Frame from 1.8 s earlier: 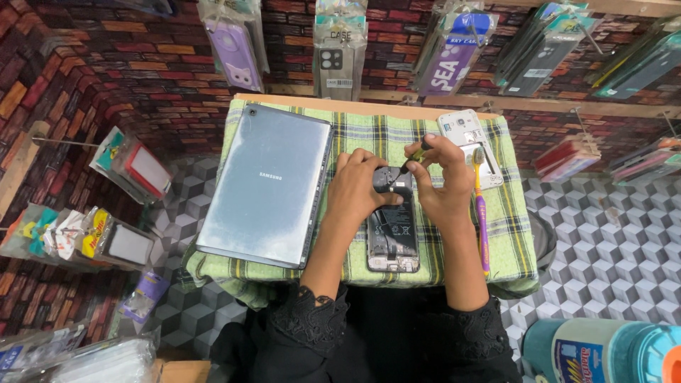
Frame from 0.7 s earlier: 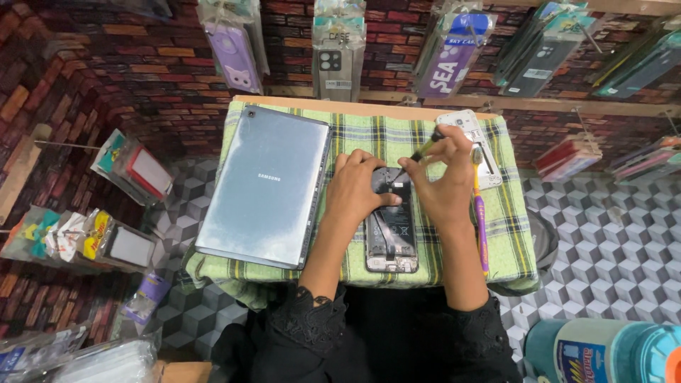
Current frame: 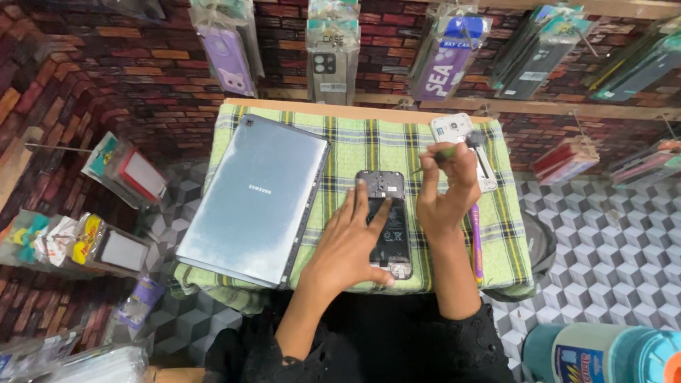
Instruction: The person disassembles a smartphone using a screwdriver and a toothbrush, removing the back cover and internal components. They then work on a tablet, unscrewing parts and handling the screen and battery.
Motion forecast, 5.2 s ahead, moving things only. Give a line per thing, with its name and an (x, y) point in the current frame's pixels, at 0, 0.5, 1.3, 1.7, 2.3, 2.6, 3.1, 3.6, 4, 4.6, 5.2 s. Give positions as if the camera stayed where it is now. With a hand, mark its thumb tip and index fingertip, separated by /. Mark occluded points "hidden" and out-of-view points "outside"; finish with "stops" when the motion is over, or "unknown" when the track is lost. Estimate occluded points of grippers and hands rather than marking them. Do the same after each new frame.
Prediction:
opened black smartphone: (384, 223) (386, 191) (415, 148) (441, 136) (455, 155) (457, 161) stops
green and black screwdriver: (444, 155) (481, 162) (487, 192) (498, 201) (513, 196) (503, 186) (454, 179) (379, 183) (436, 162) (411, 164) (347, 182)
grey Samsung tablet back cover: (255, 198) (255, 198) (255, 198) (255, 198) (255, 198) (255, 198) (270, 189) (317, 185) (351, 171) (342, 170) (292, 166)
tablet body with exposed battery: (311, 206) (311, 206) (311, 206) (311, 206) (311, 206) (311, 206) (317, 197) (275, 207) (297, 210) (223, 250) (229, 252)
purple and yellow toothbrush: (476, 221) (476, 221) (462, 212) (482, 207) (486, 206) (489, 202) (494, 211) stops
left hand: (391, 288)/(388, 197) (400, 227)/(388, 173) (443, 191)/(422, 148) (456, 177)/(444, 140) (454, 192)/(443, 159) (318, 242)/(295, 204) (287, 264)/(263, 204) (294, 213)/(266, 189) (290, 261)/(288, 210) (210, 281)/(216, 273) (222, 302)/(229, 284)
right hand: (429, 157)/(464, 143) (461, 162)/(459, 151) (450, 212)/(473, 198) (467, 218)/(485, 204) (483, 207)/(499, 194) (475, 199)/(490, 184) (433, 201)/(440, 181) (354, 218)/(373, 185) (420, 178)/(427, 159) (398, 184)/(402, 158) (329, 216)/(338, 179)

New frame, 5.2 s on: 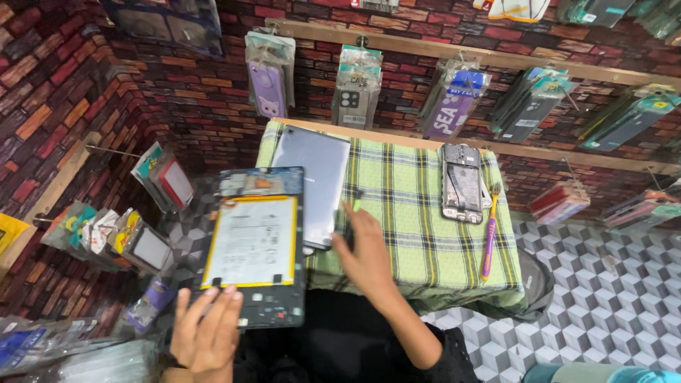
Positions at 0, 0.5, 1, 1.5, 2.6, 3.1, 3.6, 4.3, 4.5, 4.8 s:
green and black screwdriver: (355, 206) (485, 200) (401, 198) (413, 196) (450, 188) (430, 147) (375, 142) (385, 144) (390, 144) (390, 143)
grey Samsung tablet back cover: (312, 183) (290, 187) stops
tablet body with exposed battery: (255, 247) (393, 238) (387, 220) (390, 222) (392, 232) (393, 230) (387, 230) (391, 234) stops
left hand: (229, 309)/(238, 292) (383, 276)/(384, 267) (368, 266)/(383, 246) (371, 182)/(382, 175) (369, 193)/(369, 167) (367, 183)/(373, 168) (355, 182)/(368, 143) (358, 185)/(373, 141) stops
right hand: (336, 237)/(348, 204) (481, 176)/(487, 171) (387, 193)/(388, 183) (411, 201)/(405, 181) (459, 200)/(455, 170) (423, 155)/(463, 120) (371, 143)/(390, 107) (380, 149)/(402, 118) (385, 150)/(408, 119) (386, 149)/(408, 118)

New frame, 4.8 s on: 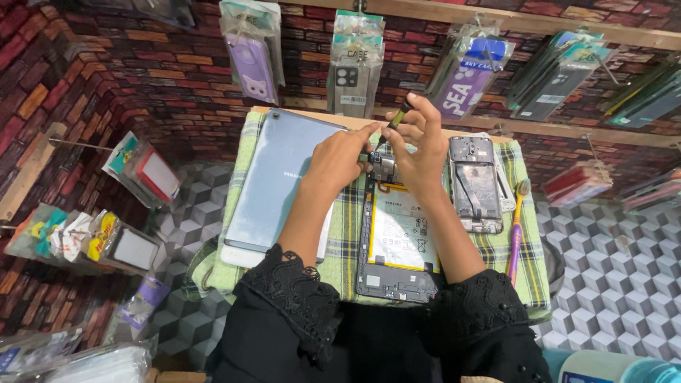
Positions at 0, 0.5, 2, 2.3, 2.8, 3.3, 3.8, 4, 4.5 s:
grey Samsung tablet back cover: (283, 183) (283, 183) (293, 170) (293, 172) (286, 173) stops
left hand: (363, 167)/(379, 122) (359, 166)/(377, 123) (265, 112)/(266, 98) (255, 114)/(258, 105) (359, 137)/(370, 127) (355, 141)/(368, 133) (358, 142)/(372, 134) (357, 142)/(370, 133) (362, 137)/(367, 127)

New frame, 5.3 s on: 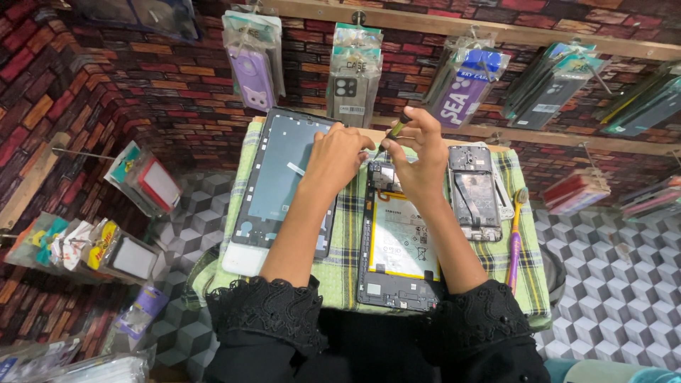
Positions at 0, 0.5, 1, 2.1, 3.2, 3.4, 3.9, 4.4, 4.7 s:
green and black screwdriver: (392, 133) (410, 126) (424, 130) (413, 132) stops
left hand: (364, 156)/(371, 149) (360, 147)/(356, 146) (311, 146)/(301, 150) (335, 137)/(320, 135) (338, 170)/(339, 142) (335, 163)/(336, 145) (389, 170)/(386, 155) (379, 168)/(382, 164) (380, 167)/(382, 166)
right hand: (386, 141)/(410, 108) (403, 133)/(440, 100) (415, 140)/(434, 100) (411, 142)/(421, 106) (415, 140)/(426, 114) (408, 139)/(423, 113) (415, 142)/(429, 111) stops

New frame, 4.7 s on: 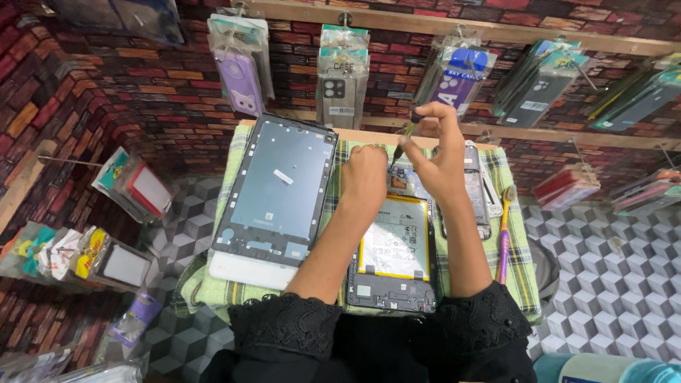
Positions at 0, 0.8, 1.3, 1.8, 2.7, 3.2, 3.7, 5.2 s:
green and black screwdriver: (405, 136) (406, 136) (420, 127) (423, 133) (413, 137) (409, 138) (414, 142) (408, 142)
left hand: (373, 168)/(376, 166) (371, 164)/(375, 167) (377, 165)/(378, 164) (313, 156)/(300, 154) (373, 185)/(376, 176) (378, 190)/(376, 175) (381, 194)/(378, 175) (377, 196)/(373, 173)
right hand: (407, 141)/(423, 114) (401, 143)/(422, 114) (415, 135)/(453, 106) (415, 138)/(435, 105) (406, 141)/(420, 106) (405, 141)/(417, 108) (408, 145)/(425, 117) (399, 147)/(417, 115)

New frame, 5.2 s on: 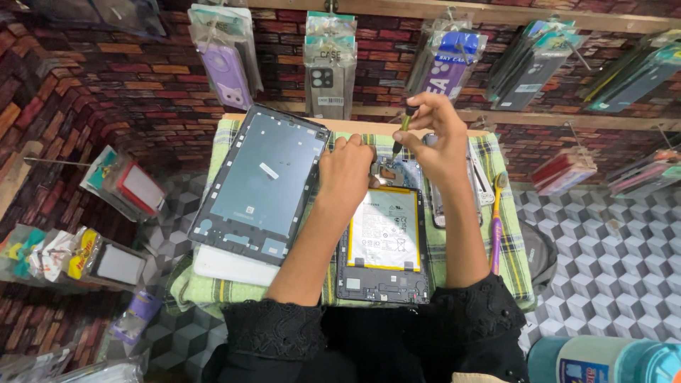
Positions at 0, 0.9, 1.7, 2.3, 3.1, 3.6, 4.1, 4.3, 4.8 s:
green and black screwdriver: (402, 131) (407, 127) (406, 126) (402, 129) (405, 127) (415, 120) (400, 133) stops
left hand: (373, 186)/(368, 164) (376, 183)/(368, 163) (371, 181)/(368, 159) (374, 184)/(370, 159) (374, 182)/(371, 161) (384, 165)/(381, 163) (312, 130)/(310, 143) (296, 137)/(297, 144) (349, 142)/(349, 139)
right hand: (394, 136)/(410, 103) (403, 128)/(421, 103) (408, 132)/(418, 104) (399, 134)/(413, 105) (411, 141)/(419, 102) (414, 129)/(438, 94) (392, 145)/(413, 105) stops

